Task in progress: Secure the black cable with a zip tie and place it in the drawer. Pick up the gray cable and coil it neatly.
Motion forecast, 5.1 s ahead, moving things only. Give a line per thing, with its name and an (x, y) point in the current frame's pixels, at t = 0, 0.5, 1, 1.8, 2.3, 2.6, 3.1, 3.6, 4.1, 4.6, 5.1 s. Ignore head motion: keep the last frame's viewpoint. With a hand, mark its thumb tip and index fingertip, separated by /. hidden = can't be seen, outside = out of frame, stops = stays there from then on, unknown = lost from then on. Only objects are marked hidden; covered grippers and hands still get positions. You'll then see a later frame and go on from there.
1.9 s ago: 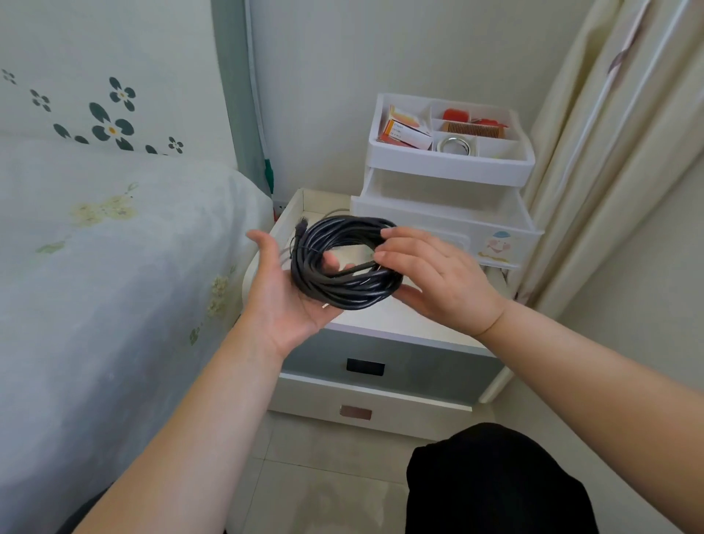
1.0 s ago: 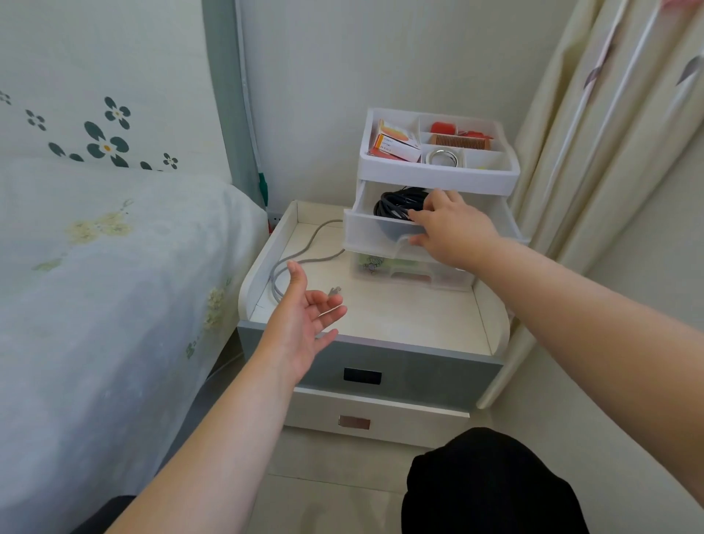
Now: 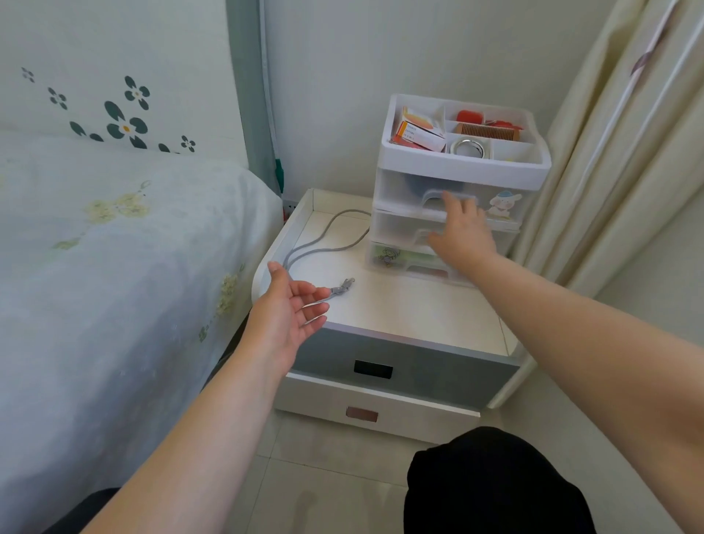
gray network cable: (311, 247) (295, 255) (304, 313) (256, 462) (318, 473) (279, 395) (276, 369) (284, 405) (278, 424) (269, 374) (251, 337)
left hand: (274, 259)/(313, 288) (249, 260)/(281, 283) (296, 298)/(297, 321) (234, 295)/(192, 279) (301, 336)/(328, 351) (235, 286)/(248, 314) (292, 328)/(282, 352) (289, 330)/(305, 370) (296, 343)/(321, 373) (261, 303)/(296, 306) (271, 311)/(283, 319)
right hand: (432, 231)/(445, 197) (331, 305)/(334, 288) (283, 334)/(285, 337) (276, 353)/(269, 377) (319, 320)/(302, 308) (271, 401)/(275, 370) (279, 387)/(275, 363) (300, 342)/(319, 339) (311, 328)/(299, 316) (308, 317)/(285, 351) (263, 398)/(270, 408)

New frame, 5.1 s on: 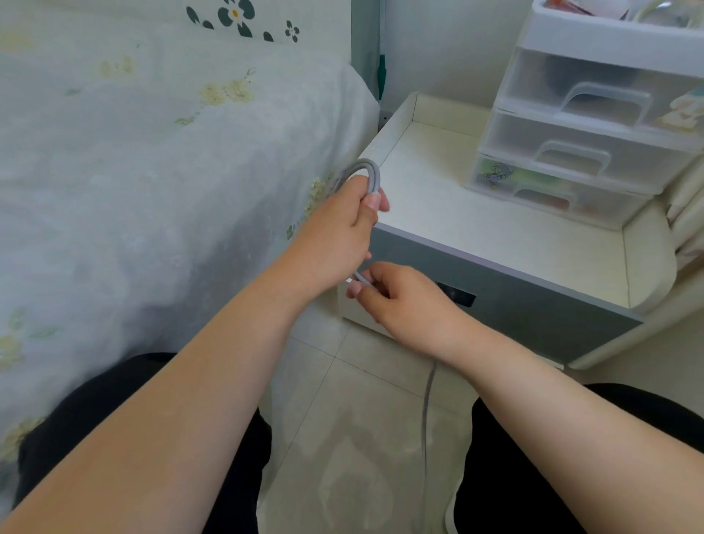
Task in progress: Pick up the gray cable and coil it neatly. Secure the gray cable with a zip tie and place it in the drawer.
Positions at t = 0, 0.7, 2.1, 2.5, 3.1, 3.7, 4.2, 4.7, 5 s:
gray network cable: (365, 187) (403, 255) (405, 222) (433, 238) (437, 284) (447, 279) (469, 255) (463, 250) (451, 231)
left hand: (373, 192)/(382, 205) (421, 204)/(417, 253) (412, 199)/(410, 195) (422, 210)/(422, 245) (450, 199)/(440, 239) (461, 207)/(449, 230) (476, 207)/(455, 231) (470, 205)/(450, 228) (442, 187)/(433, 216)
right hand: (353, 280)/(357, 293) (430, 225)/(441, 231) (400, 285)/(383, 277) (413, 256)/(403, 265) (447, 203)/(436, 243) (468, 201)/(463, 231) (568, 247)/(618, 232) (584, 248)/(590, 248) (570, 170)/(561, 180)

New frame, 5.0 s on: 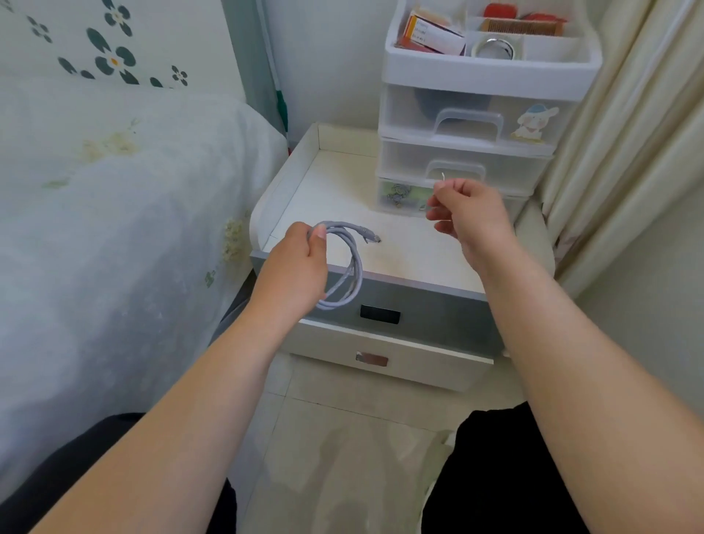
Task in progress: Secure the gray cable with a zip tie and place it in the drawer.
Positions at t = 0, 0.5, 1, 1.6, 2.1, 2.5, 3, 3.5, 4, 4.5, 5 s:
gray network cable: (341, 264) (301, 231) (296, 216) (271, 216) (283, 328) (269, 332) (236, 366) (226, 397) (240, 378) (268, 319) (260, 314)
thin white twist tie: (443, 177) (313, 232) (311, 268) (237, 207) (249, 238) (258, 260) (258, 318) (249, 347) (269, 332) (271, 310) (272, 306)
left hand: (324, 224)/(322, 253) (276, 208)/(280, 227) (286, 221)/(293, 232) (251, 219)/(266, 232) (261, 255)/(271, 276) (254, 263)/(269, 286) (255, 304)/(261, 325) (255, 338)/(257, 363) (275, 338)/(270, 358) (266, 309)/(255, 314) (262, 305)/(267, 303)
right hand: (441, 188)/(435, 198) (332, 227)/(323, 232) (296, 230)/(276, 229) (274, 227)/(270, 236) (272, 254)/(272, 253) (268, 267)/(267, 270) (260, 311)/(267, 309) (247, 329)/(254, 335) (268, 327)/(273, 330) (272, 294)/(273, 300) (276, 286)/(261, 296)

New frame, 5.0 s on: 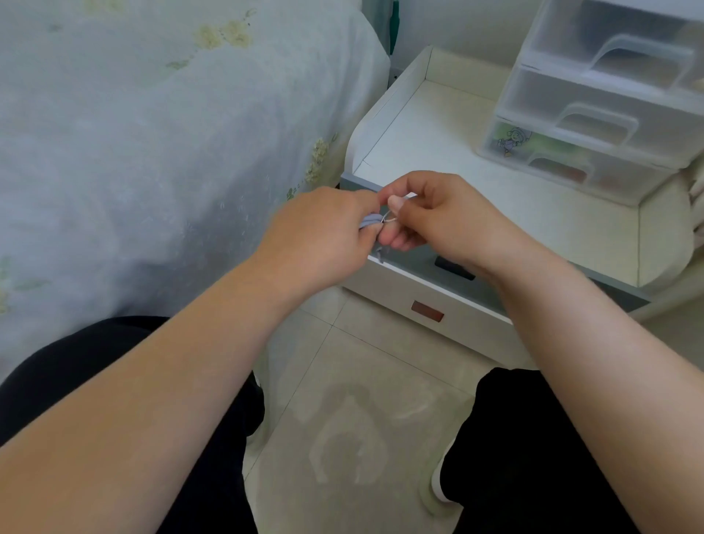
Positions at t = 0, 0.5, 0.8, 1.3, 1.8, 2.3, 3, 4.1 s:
gray network cable: (371, 226) (350, 261) (340, 271) (355, 251) (369, 233) (374, 234) (367, 233) (400, 220)
thin white twist tie: (385, 220) (393, 234) (381, 254) (382, 237) (384, 222) (388, 216) (395, 208) (419, 217)
left hand: (377, 216)/(378, 217) (395, 238)/(393, 253) (379, 261)/(377, 272) (345, 233)/(358, 231) (375, 229)/(370, 229) (374, 224)/(361, 225) (389, 217)/(389, 227) (409, 217)/(403, 212)
right hand: (393, 201)/(377, 207) (395, 222)/(394, 224) (384, 247)/(393, 255) (392, 234)/(404, 233) (394, 214)/(398, 214) (384, 226)/(383, 238) (403, 213)/(397, 207) (429, 213)/(428, 217)

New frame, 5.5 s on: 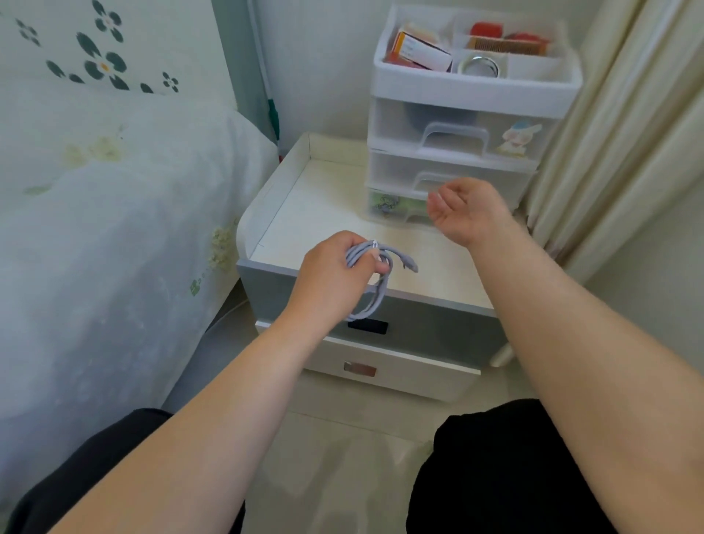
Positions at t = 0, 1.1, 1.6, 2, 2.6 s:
gray network cable: (372, 280) (357, 244) (434, 144) (416, 170) (417, 170)
thin white twist tie: (374, 246) (342, 229) hidden hidden hidden
left hand: (374, 249)/(378, 253) (341, 225)/(354, 232) (327, 206)/(367, 227) (325, 204)/(362, 226) (331, 207)/(367, 228)
right hand: (443, 190)/(438, 185) (382, 249)/(380, 224) (452, 139)/(455, 140) (430, 165)/(443, 172) (430, 172)/(464, 153)

